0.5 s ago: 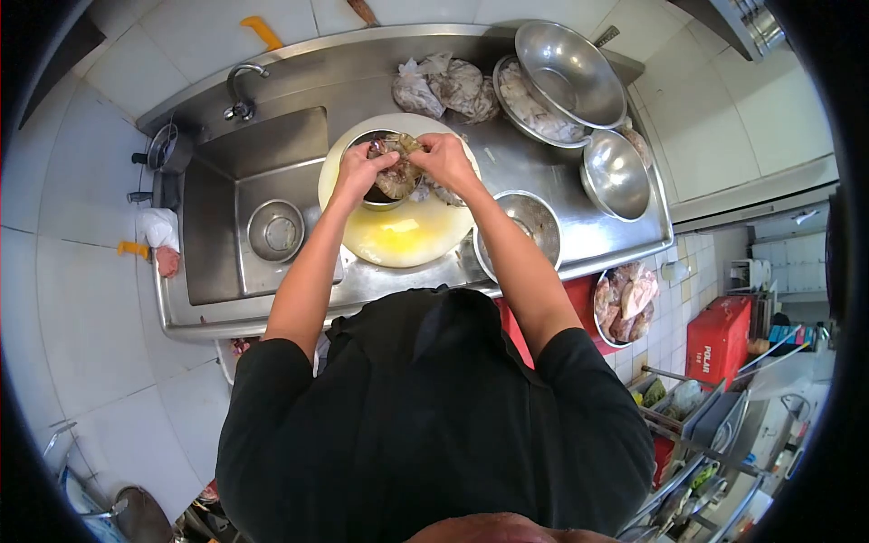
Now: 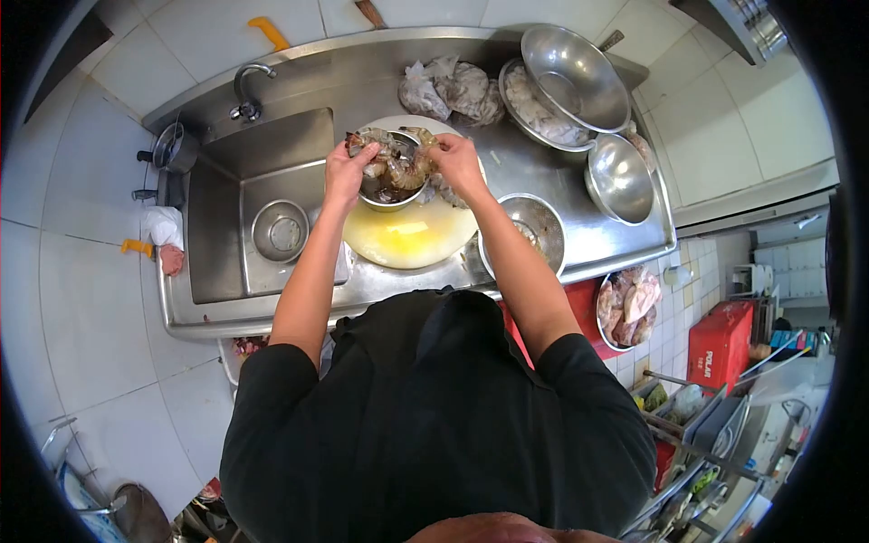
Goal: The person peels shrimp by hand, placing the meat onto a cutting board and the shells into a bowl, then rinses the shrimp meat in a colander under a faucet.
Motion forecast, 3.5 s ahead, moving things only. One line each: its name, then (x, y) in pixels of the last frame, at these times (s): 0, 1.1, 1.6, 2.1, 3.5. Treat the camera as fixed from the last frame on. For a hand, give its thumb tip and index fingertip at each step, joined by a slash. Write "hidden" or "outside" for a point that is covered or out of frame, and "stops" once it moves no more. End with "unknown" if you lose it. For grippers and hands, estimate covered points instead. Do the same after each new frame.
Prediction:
raw grey shrimp: (369, 138) (364, 161) (364, 140) hidden (495, 198)
left hand: (376, 145)/(374, 140) (368, 159)/(374, 158) (371, 152)/(364, 145) (400, 163)/(398, 160) (490, 197)/(499, 178)
right hand: (429, 151)/(426, 147) (431, 143)/(425, 145) (416, 155)/(418, 148) (468, 209)/(462, 204) (497, 221)/(492, 208)

